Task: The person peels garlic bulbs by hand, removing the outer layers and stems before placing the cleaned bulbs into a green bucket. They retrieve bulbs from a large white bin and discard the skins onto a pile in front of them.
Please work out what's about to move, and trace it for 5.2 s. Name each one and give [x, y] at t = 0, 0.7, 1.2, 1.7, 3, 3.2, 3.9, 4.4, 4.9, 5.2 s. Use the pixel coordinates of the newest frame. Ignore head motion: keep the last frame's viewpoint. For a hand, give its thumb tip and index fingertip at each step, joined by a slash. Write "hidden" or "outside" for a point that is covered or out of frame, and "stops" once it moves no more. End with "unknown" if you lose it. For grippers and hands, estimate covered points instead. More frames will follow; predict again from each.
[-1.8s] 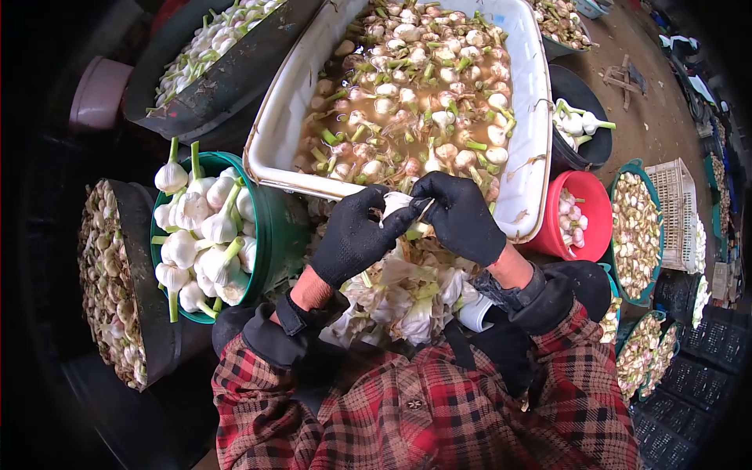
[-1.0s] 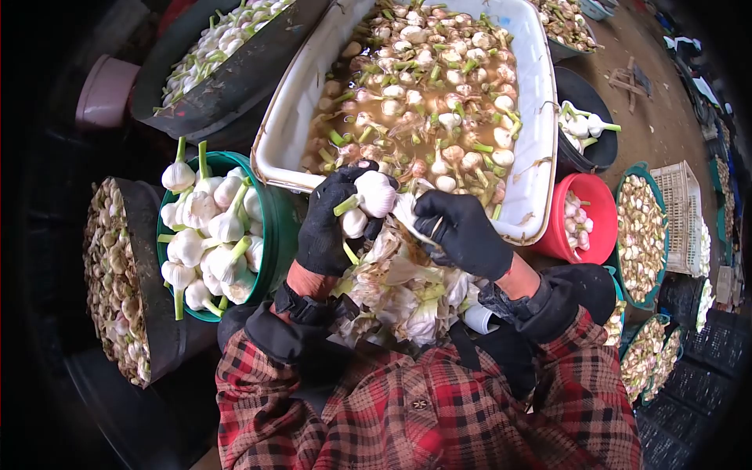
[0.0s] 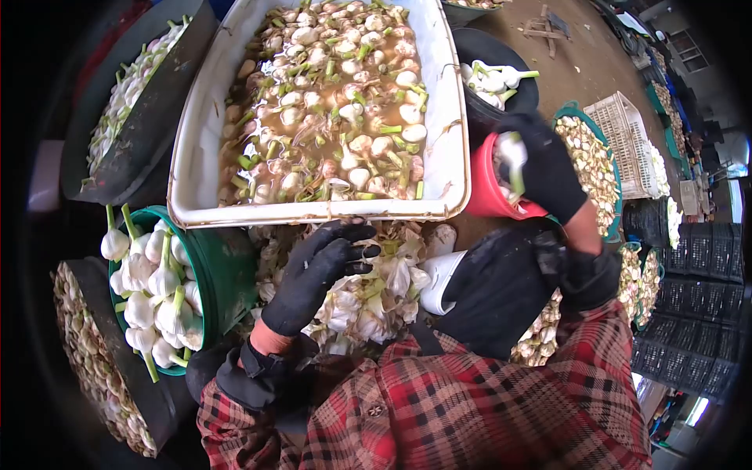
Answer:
white garlic bulb with green stem: hidden hidden [304, 201] [284, 201] [303, 212] [307, 208] [312, 215] stops
left hand: [339, 245]/[360, 222] [352, 252]/[358, 246] [286, 206]/[310, 185] [297, 208]/[278, 188] [299, 221]/[303, 189] [310, 228]/[305, 189] [312, 221]/[318, 201] [311, 218]/[324, 208] stops
right hand: [509, 154]/[504, 127] [352, 152]/[341, 150] [331, 187]/[319, 180] [306, 200]/[303, 187] [359, 172]/[350, 166] [332, 198]/[318, 183] [336, 205]/[332, 202] [335, 216]/[331, 207] stops

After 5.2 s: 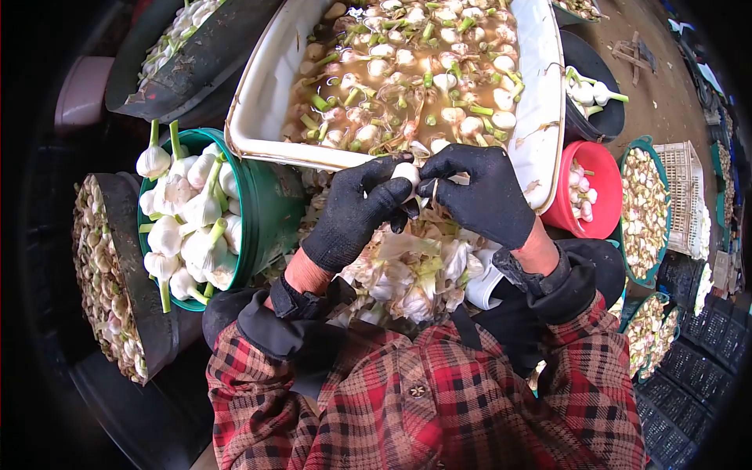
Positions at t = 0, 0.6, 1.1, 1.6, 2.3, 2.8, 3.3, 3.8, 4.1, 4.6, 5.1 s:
white garlic bulb with green stem: [405, 180] [409, 192] [401, 177] [419, 205] [322, 151] [290, 151] [323, 175] [305, 171] [283, 167] [291, 169] [303, 169]
left hand: [411, 179]/[418, 174] [416, 209]/[410, 176] [417, 187]/[402, 168] [426, 225]/[413, 165] [320, 170]/[347, 130] [313, 142]/[303, 118] [334, 172]/[310, 133] [308, 151]/[303, 136] [288, 152]/[281, 134] [278, 132]/[288, 124] [294, 136]/[300, 126]
right hand: [427, 186]/[427, 174] [430, 192]/[439, 181] [425, 173]/[426, 163] [439, 169]/[439, 168] [430, 225]/[420, 213] [432, 98]/[421, 76] [357, 157]/[346, 118] [373, 310]/[348, 305] [402, 131]/[386, 126] [401, 140]/[381, 126] [419, 162]/[388, 152]

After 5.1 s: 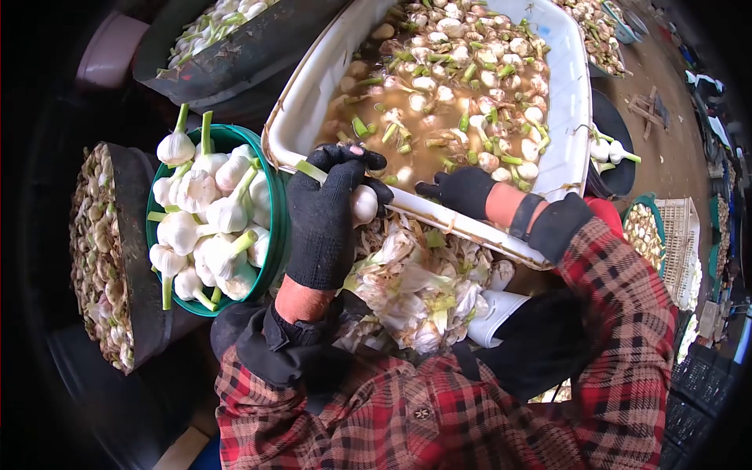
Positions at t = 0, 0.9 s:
right hand: [448, 203]/[419, 188] [487, 320]/[448, 282]

